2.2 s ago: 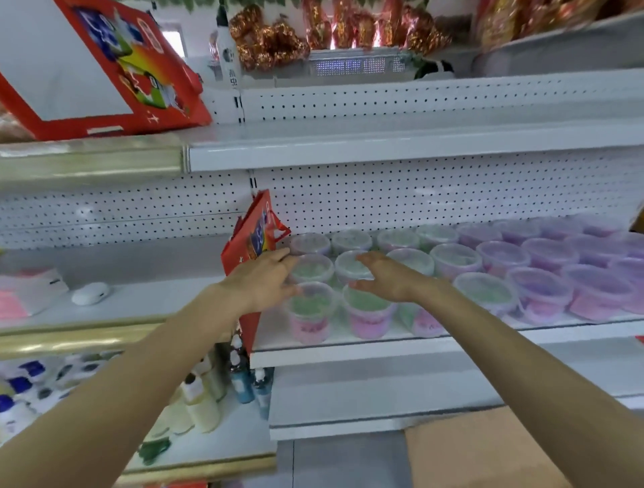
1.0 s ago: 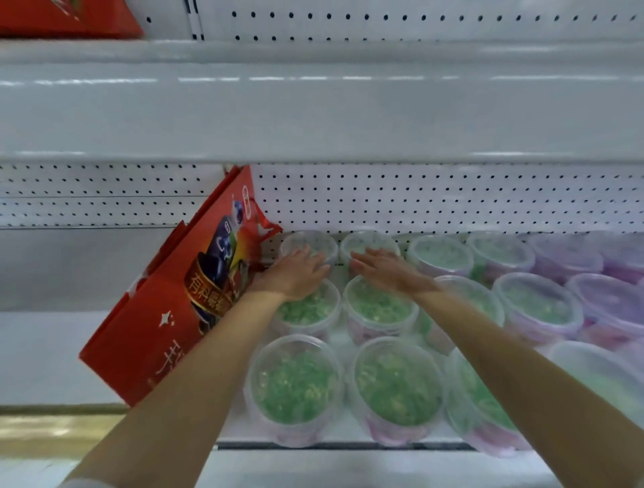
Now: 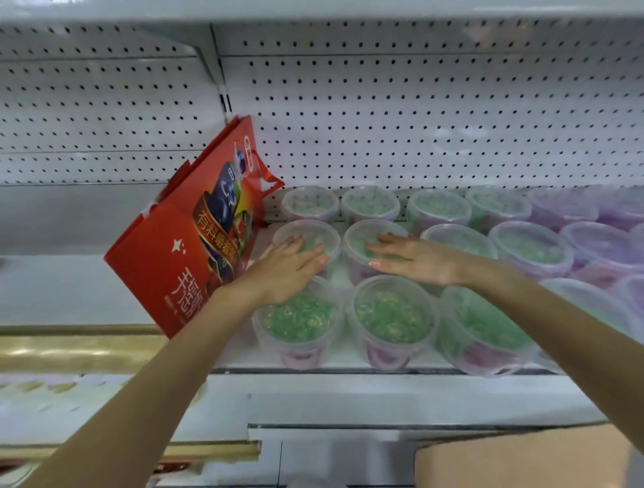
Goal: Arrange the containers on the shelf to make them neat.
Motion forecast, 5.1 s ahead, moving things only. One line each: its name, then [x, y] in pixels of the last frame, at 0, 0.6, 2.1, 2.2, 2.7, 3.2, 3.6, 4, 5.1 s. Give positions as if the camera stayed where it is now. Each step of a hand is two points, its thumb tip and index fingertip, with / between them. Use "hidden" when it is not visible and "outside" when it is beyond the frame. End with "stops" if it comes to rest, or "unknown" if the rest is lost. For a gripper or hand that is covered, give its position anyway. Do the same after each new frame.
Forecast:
clear tub of green pods: [530, 252] [530, 252] [530, 252] [530, 252] [530, 252] [521, 251] [517, 252] [524, 245] [524, 245]
clear tub of green pods: [298, 322] [305, 308] [279, 305] stops
clear tub of green pods: [392, 319] [387, 310] [368, 313] stops
clear tub of green pods: [485, 330] [485, 330] [485, 330] [485, 330] [485, 330] [485, 330] [485, 330] [485, 330] [472, 309]
clear tub of green pods: [589, 314] [589, 314] [589, 314] [589, 314] [589, 314] [589, 314] [589, 314] [589, 314] [564, 315]
left hand: [325, 257]/[325, 239] [321, 344]/[333, 288] [465, 212]/[456, 212] [459, 207]/[451, 207] [460, 206]/[446, 204] [484, 255]/[484, 250] [474, 255]/[478, 249] [528, 281]/[510, 261] [504, 340]/[509, 300]
right hand: [367, 266]/[359, 244] [388, 341]/[371, 284] [503, 190]/[496, 202] [502, 189]/[493, 204] [498, 199]/[491, 194] [538, 247]/[503, 244] [535, 249]/[500, 241] [615, 305]/[550, 262] [584, 334]/[560, 287]

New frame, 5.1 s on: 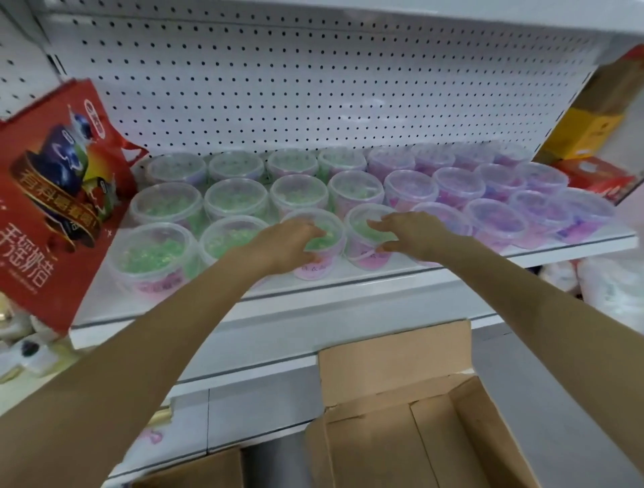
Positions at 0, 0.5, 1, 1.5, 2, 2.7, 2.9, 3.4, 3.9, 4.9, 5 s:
clear tub of purple pods: [411, 189] [411, 189] [411, 189] [411, 189] [442, 180] [424, 182] [429, 181] [427, 184] [427, 184] hidden hidden
clear tub of green pods: [313, 241] [268, 261] stops
clear tub of green pods: [370, 234] [389, 226] [389, 226] [389, 226] [389, 226] [389, 226] [389, 226] [389, 226] [389, 226] hidden hidden
left hand: [319, 255]/[328, 227] [414, 167]/[401, 149] [403, 161]/[399, 156] [407, 158]/[395, 164] [455, 162]/[433, 169] [437, 184]/[426, 185] [451, 188]/[432, 184] [460, 238]/[464, 212] [456, 241]/[458, 211] [531, 160]/[499, 156] [522, 158]/[495, 152]
right hand: [378, 245]/[366, 215] [482, 175]/[467, 156] [439, 152]/[432, 160] [434, 153]/[424, 157] [478, 165]/[457, 171] [470, 184]/[450, 185] [474, 191]/[453, 182] [509, 234]/[483, 213] [506, 234]/[482, 211] [548, 161]/[532, 154] [539, 158]/[523, 153]

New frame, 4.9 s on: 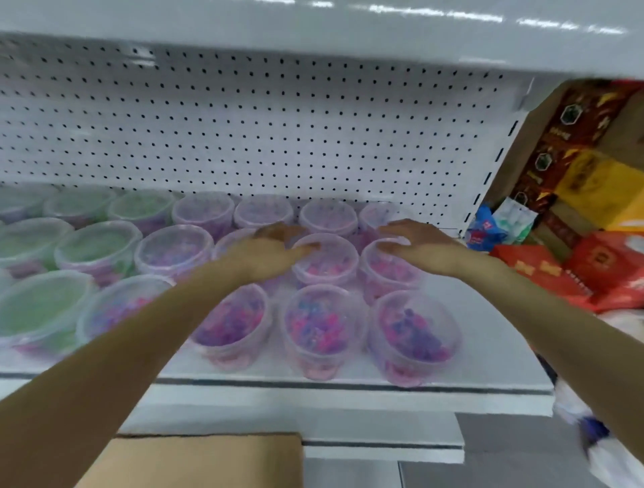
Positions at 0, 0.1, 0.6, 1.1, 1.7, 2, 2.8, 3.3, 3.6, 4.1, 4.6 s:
clear tub of purple pods: [414, 336] [414, 336] [414, 336] [414, 336] [414, 336] [414, 336] [414, 336] [409, 340] [408, 339] [401, 332] [400, 331]
left hand: [323, 243]/[312, 228] [338, 235]/[325, 220] [338, 234]/[333, 219] [333, 235]/[326, 219] [335, 230]/[326, 215] [331, 273]/[334, 264] [325, 269]/[327, 262] [337, 327]/[341, 285] [328, 368]/[350, 313] [328, 360]/[348, 308] [326, 367]/[341, 306]
right hand: [377, 246]/[377, 230] [377, 238]/[375, 226] [374, 229]/[369, 228] [378, 226]/[374, 223] [376, 223]/[373, 217] [399, 261]/[389, 255] [387, 271]/[375, 266] [421, 352]/[402, 305] [421, 371]/[405, 315] [409, 360]/[399, 310] [403, 363]/[396, 314]

